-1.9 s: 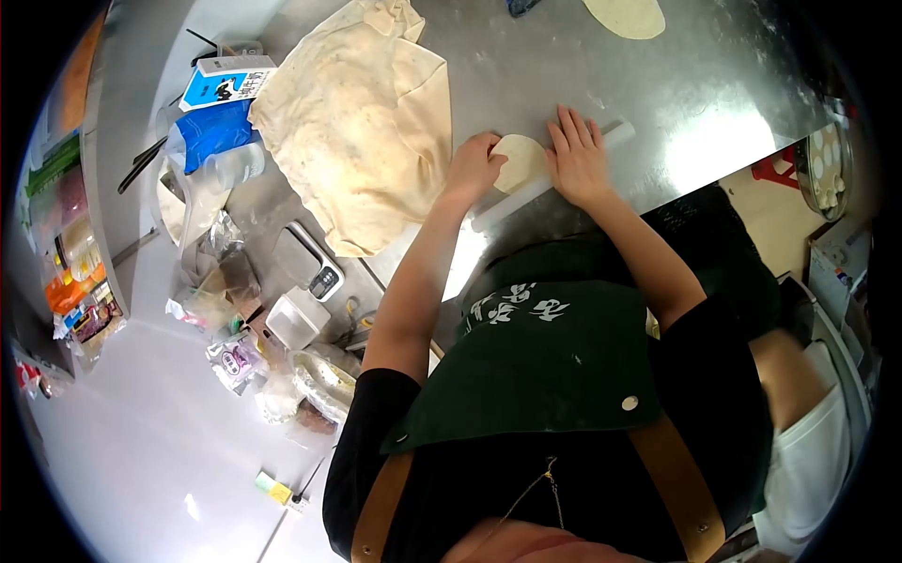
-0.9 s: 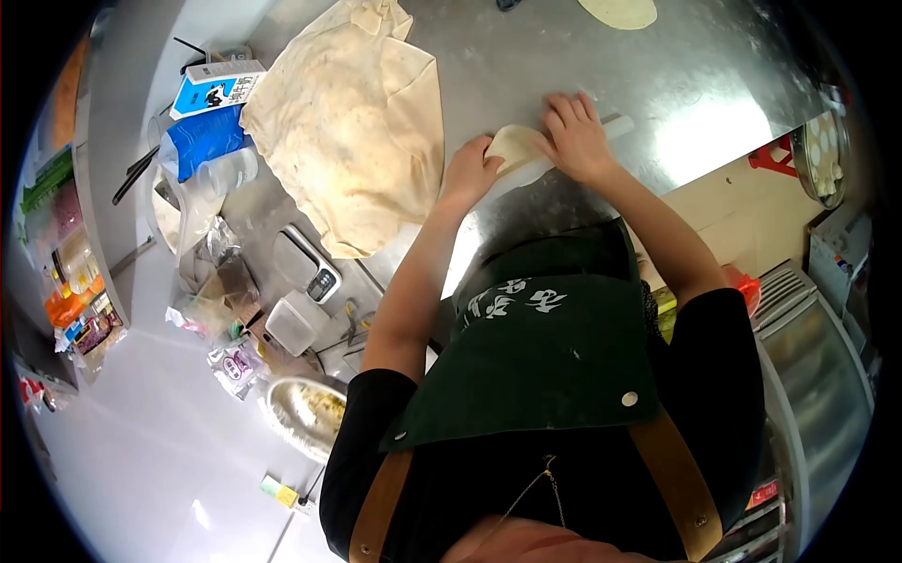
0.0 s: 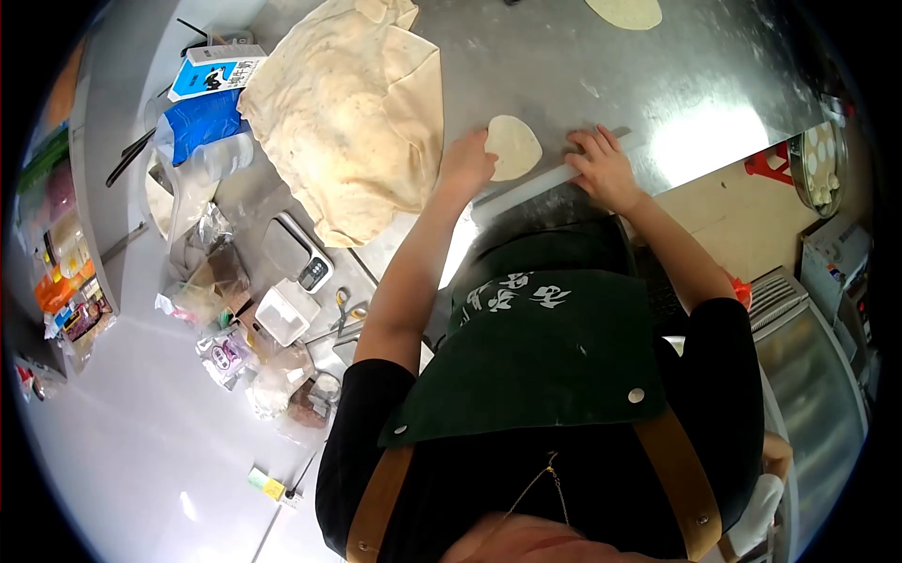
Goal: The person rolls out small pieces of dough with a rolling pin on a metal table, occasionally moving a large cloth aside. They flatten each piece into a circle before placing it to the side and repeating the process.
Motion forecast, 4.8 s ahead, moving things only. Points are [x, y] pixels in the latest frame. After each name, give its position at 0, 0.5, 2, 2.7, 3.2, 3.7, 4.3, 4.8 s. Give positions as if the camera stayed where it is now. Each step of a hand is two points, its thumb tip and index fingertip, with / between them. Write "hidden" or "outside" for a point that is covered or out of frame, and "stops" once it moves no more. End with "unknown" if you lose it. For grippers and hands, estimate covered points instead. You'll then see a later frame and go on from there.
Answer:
white rolling pin: [554, 179] [535, 169] [535, 172] [533, 173] [546, 192] [522, 170] [530, 188] [521, 181]
flat round dough wrapper: [510, 148] [507, 149] [501, 154] [504, 154] [508, 158] [498, 154] [504, 159] [498, 166]
left hand: [495, 154]/[485, 143] [493, 134]/[488, 127] [489, 150]/[487, 133] [483, 146]/[484, 134] [489, 153]/[487, 140] [478, 153]/[478, 138] [492, 156]/[492, 142] [473, 165]/[476, 146]
right hand: [575, 180]/[572, 160] [552, 148]/[553, 119] [543, 172]/[543, 143] [535, 134]/[541, 101] [567, 190]/[565, 168] [531, 136]/[535, 111] [560, 179]/[554, 154] [529, 147]/[533, 126]

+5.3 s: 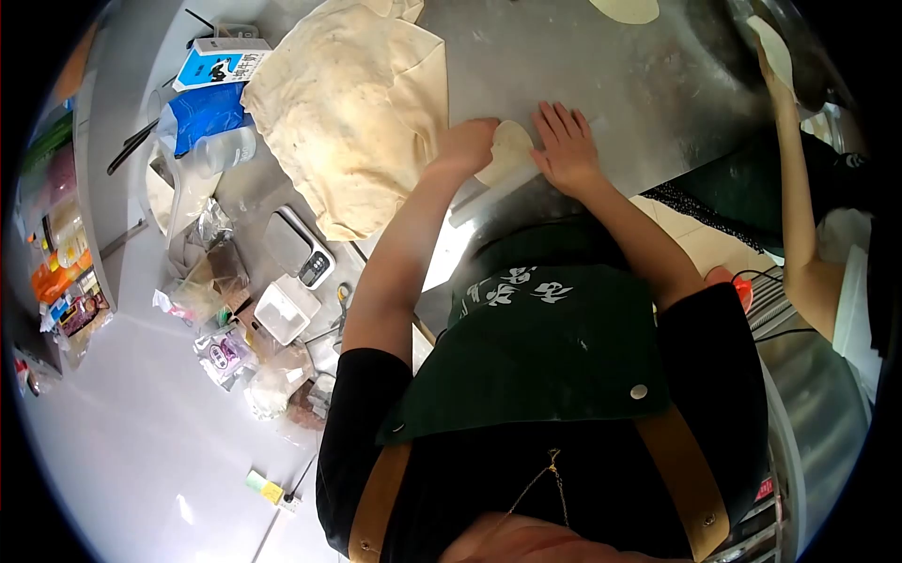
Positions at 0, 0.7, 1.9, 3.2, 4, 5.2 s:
white rolling pin: [526, 176] [532, 162] [526, 168] [522, 158] [530, 172] [556, 178]
right hand: [536, 150]/[537, 118] [535, 128]/[542, 103] [531, 129]/[545, 100] [527, 116]/[535, 84] [541, 155]/[545, 133] [584, 173]/[581, 158]

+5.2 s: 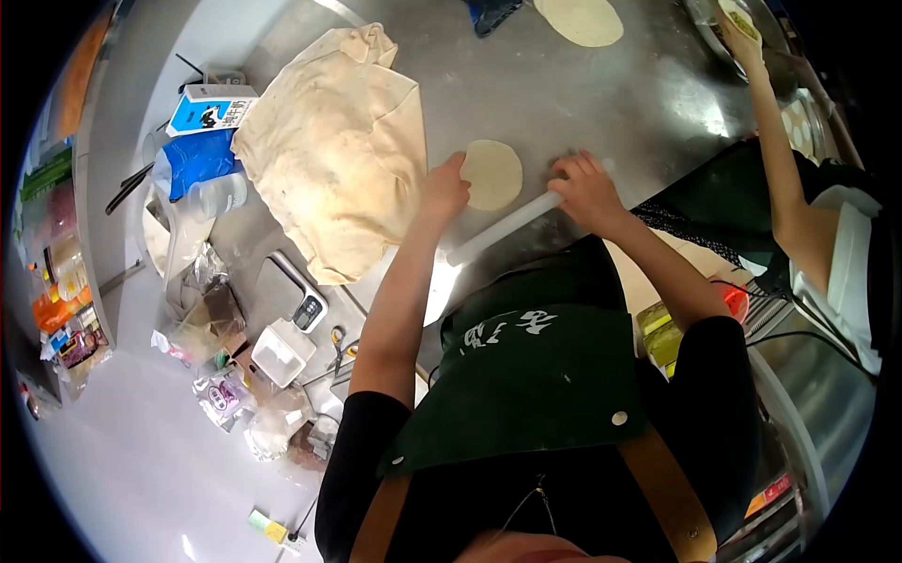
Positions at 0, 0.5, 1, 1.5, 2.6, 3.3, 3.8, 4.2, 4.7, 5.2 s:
white rolling pin: [533, 210] [502, 202] [517, 216] [509, 193] [505, 207] [523, 224] [502, 192] [500, 169] [527, 227] [507, 216]
flat round dough wrapper: [489, 175] [484, 172] [491, 177] [484, 181] [488, 179] [493, 181] [489, 178] [488, 178] [497, 192] [491, 188]
left hand: [467, 181]/[463, 159] [469, 164]/[467, 153] [479, 181]/[470, 166] [469, 191]/[458, 186] [470, 183]/[464, 173] [489, 184]/[482, 166] [465, 182]/[465, 162] [470, 170]/[468, 158] [475, 192]/[474, 170] [475, 184]/[472, 167]
right hand: [559, 202]/[555, 188] [518, 164]/[521, 135] [544, 210]/[540, 184] [512, 170]/[517, 143] [522, 170]/[526, 145] [551, 211]/[551, 183] [517, 169]/[523, 146] [506, 141]/[510, 109] [563, 216]/[560, 201] [526, 185]/[531, 155]

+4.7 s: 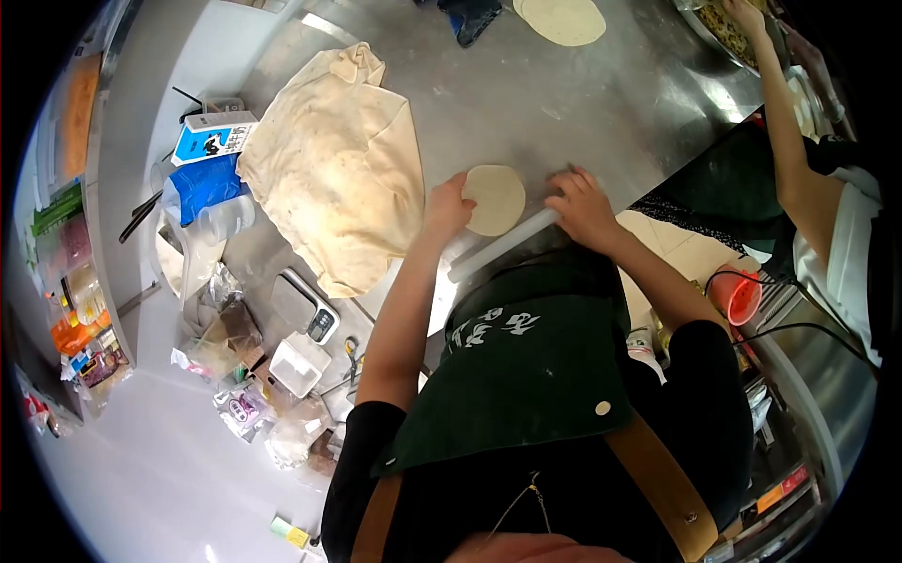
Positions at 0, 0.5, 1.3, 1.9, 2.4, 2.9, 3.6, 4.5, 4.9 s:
white rolling pin: [523, 232] [502, 223] [526, 244] [565, 188] [570, 185] [585, 164] [569, 171] [562, 176] [545, 203]
flat round dough wrapper: [492, 200] [486, 196] [485, 197] [488, 199] [488, 202] [490, 200] [486, 200] [489, 181] [488, 177]
left hand: [470, 202]/[467, 180] [469, 193]/[466, 177] [465, 200]/[462, 192] [467, 197]/[463, 194] [471, 196]/[464, 190] [486, 196]/[482, 201] [471, 190]/[462, 184] [474, 183]/[473, 172] [464, 184]/[471, 172]
right hand: [558, 219]/[553, 204] [519, 191]/[521, 161] [553, 230]/[547, 221] [592, 210]/[604, 204] [584, 204]/[601, 203] [590, 207]/[599, 216] [579, 195]/[598, 192] [581, 205]/[598, 195] [564, 198]/[563, 187]

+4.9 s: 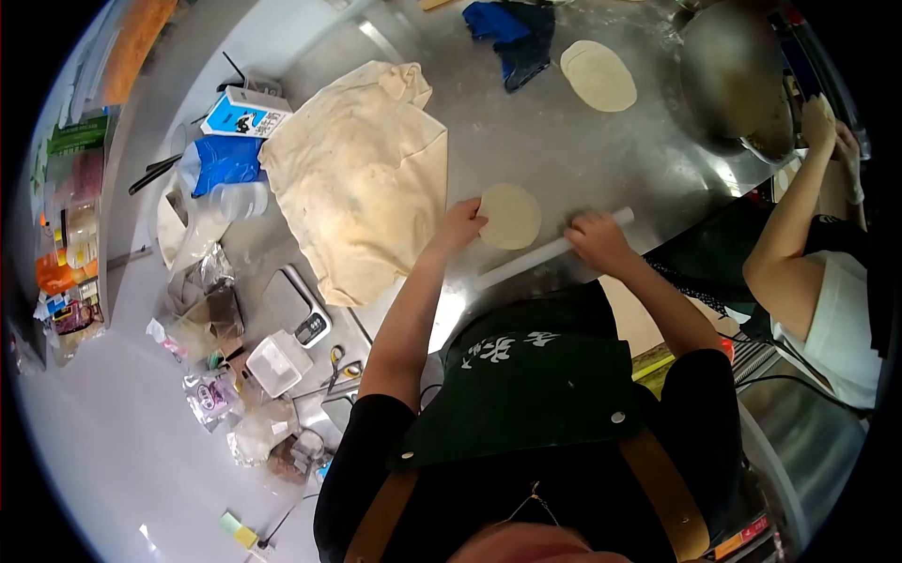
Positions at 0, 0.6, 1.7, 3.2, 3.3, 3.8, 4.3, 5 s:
white rolling pin: [555, 249] [533, 237] [524, 230] [512, 208] [522, 238] [533, 243] [509, 224] [527, 247]
left hand: [484, 219]/[492, 209] [501, 202]/[497, 197] [488, 222]/[488, 210] [490, 207]/[489, 203] [497, 206]/[493, 200] [479, 221]/[481, 205] [491, 209]/[485, 204] [477, 231]/[479, 208]
right hand: [573, 247]/[574, 237] [543, 206]/[545, 180] [528, 198]/[535, 174] [518, 176]/[528, 145] [530, 198]/[538, 165] [556, 242]/[555, 225] [520, 187]/[524, 157] [557, 238]/[557, 224]

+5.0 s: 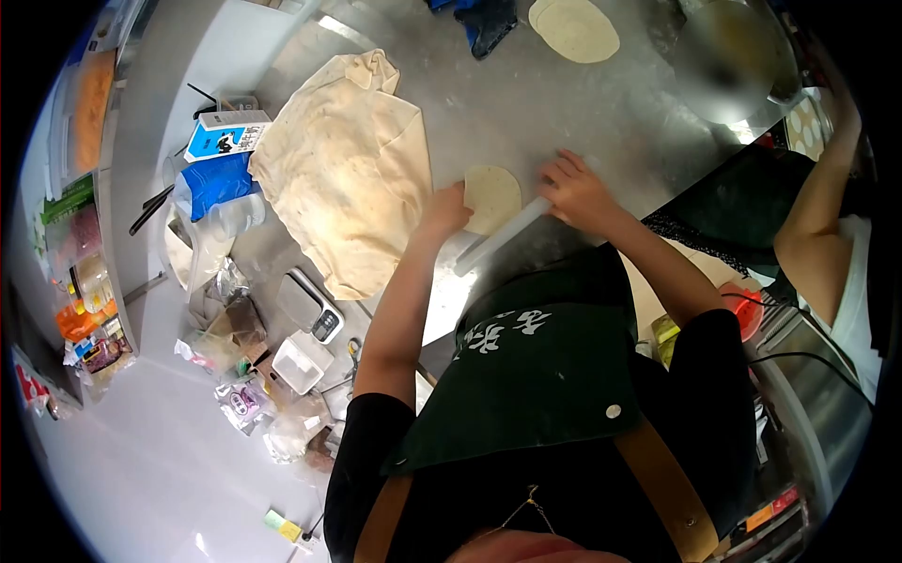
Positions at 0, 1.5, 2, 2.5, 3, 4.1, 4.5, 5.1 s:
white rolling pin: [520, 221] [514, 219] [527, 232] [510, 212] [502, 198] [548, 232] [549, 230] [533, 220]
left hand: [468, 209]/[467, 185] [473, 195]/[470, 185] [491, 196]/[484, 187] [470, 197]/[467, 190] [476, 185]/[474, 174] [474, 196]/[473, 187] [473, 195]/[472, 186] [469, 180]/[464, 167]
right hand: [551, 208]/[549, 193] [525, 178]/[530, 151] [555, 225]/[549, 199] [522, 190]/[521, 168] [504, 157]/[505, 126] [576, 230]/[578, 214] [576, 230]/[576, 213] [562, 212]/[556, 195]

